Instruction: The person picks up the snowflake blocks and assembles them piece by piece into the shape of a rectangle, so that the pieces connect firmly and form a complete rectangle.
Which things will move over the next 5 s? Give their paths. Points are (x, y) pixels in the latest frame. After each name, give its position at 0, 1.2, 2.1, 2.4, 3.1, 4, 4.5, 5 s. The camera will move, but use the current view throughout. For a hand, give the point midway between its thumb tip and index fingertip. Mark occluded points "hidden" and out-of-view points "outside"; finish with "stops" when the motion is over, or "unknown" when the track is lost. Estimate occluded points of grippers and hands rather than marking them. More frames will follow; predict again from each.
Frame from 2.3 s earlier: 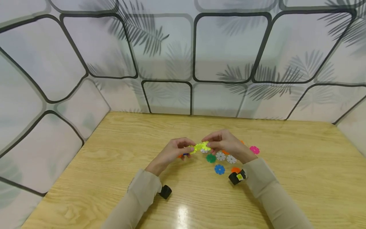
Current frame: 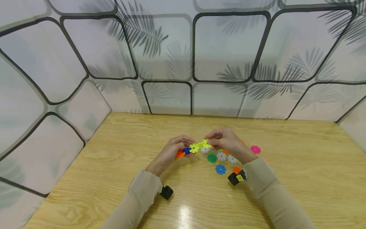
snowflake block chain: (193, 149) (192, 147) (192, 149) (190, 150) (186, 155) (185, 157) (186, 157) (190, 159)
yellow snowflake block: (206, 144) (203, 141) (202, 143) (200, 142) (199, 147) stops
light green snowflake block: (217, 152) (217, 152) (214, 147) (213, 138) (206, 142) (204, 145) (204, 144) (203, 142)
left hand: (191, 143) (194, 143) (193, 142) (193, 144) (196, 146) (196, 148) (197, 149) (196, 143)
right hand: (206, 140) (207, 136) (214, 147) (211, 138) (207, 143) (204, 145) (204, 145) (203, 140)

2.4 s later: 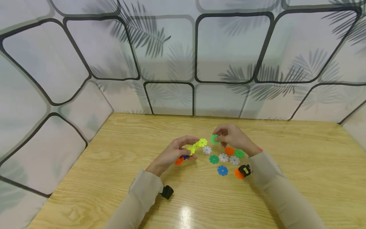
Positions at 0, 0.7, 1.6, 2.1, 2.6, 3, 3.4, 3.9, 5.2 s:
snowflake block chain: (192, 151) (188, 156) (187, 158) (188, 158) (192, 160) (190, 159) (189, 157) (189, 157) (186, 157)
yellow snowflake block: (202, 142) (201, 148) (200, 150) (200, 149) (201, 149) (198, 145) (196, 143) (195, 143) (195, 149)
light green snowflake block: (215, 139) (208, 143) (206, 146) (206, 145) (205, 143) (201, 139) (198, 137) (198, 136) (200, 144)
white snowflake block: (207, 150) (207, 150) (207, 150) (207, 150) (207, 150) (207, 150) (207, 150) (206, 150) (211, 142)
right hand: (213, 139) (209, 144) (206, 146) (206, 146) (206, 141) (207, 134) (205, 145) (204, 152) (207, 142)

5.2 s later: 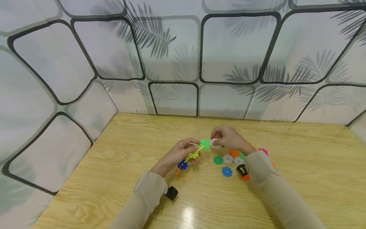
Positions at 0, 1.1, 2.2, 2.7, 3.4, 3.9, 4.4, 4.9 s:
snowflake block chain: (190, 157) (188, 160) (192, 158) (192, 158) (192, 165) (197, 171) stops
yellow snowflake block: (200, 149) (198, 153) (198, 154) (198, 154) (201, 153) stops
white snowflake block: (216, 143) (213, 143) (210, 146) (210, 147) (208, 142) (205, 141) stops
right hand: (211, 143) (212, 140) (209, 143) (208, 144) (207, 138) (204, 137) (203, 139) (201, 139)

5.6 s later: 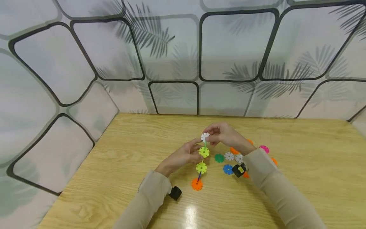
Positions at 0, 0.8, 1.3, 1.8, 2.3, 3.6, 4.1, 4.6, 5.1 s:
snowflake block chain: (201, 168) (205, 163) (209, 174) (209, 174) (197, 173) (198, 171) (202, 172) stops
yellow snowflake block: (204, 152) (208, 147) (215, 163) (215, 163) (205, 161) (201, 155) (202, 157) stops
light green snowflake block: (205, 144) (209, 140) (219, 157) (219, 157) (208, 154) (202, 148) (202, 149) stops
white snowflake block: (205, 137) (210, 133) (222, 152) (222, 152) (211, 147) (202, 140) (201, 142) stops
orange snowflake block: (234, 151) (234, 151) (234, 151) (234, 151) (234, 151) (233, 149) (226, 140) (216, 140) (212, 142)
right hand: (204, 136) (209, 131) (217, 135) (225, 151) (212, 145) (233, 150) (226, 141) (216, 141) (213, 144)

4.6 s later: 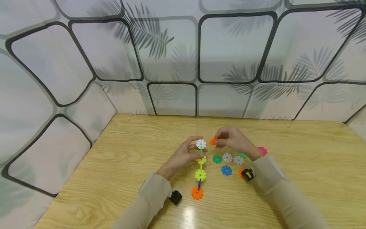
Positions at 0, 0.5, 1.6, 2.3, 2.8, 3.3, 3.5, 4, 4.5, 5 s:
orange snowflake block: (214, 141) (210, 143) (208, 143) (205, 143) (205, 145) (207, 146) (205, 146) (204, 146) stops
right hand: (214, 142) (211, 145) (207, 144) (206, 147) (205, 147) (213, 140) (220, 137) (234, 138) (242, 141) (245, 144)

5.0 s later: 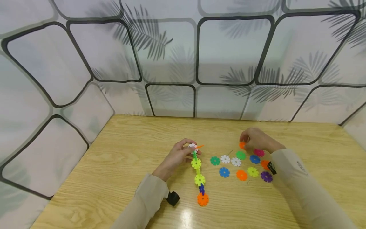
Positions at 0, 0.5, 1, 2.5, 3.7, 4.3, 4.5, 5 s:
snowflake block chain: (200, 180) (199, 181) (200, 182) (200, 183) (199, 184) (203, 183) (203, 183) (212, 180)
orange snowflake block: (243, 145) (241, 145) (231, 142) (213, 147) (205, 149) (206, 146) (207, 147) (202, 145)
right hand: (243, 145) (241, 144) (229, 141) (211, 145) (205, 147) (205, 144) (206, 144) (213, 139)

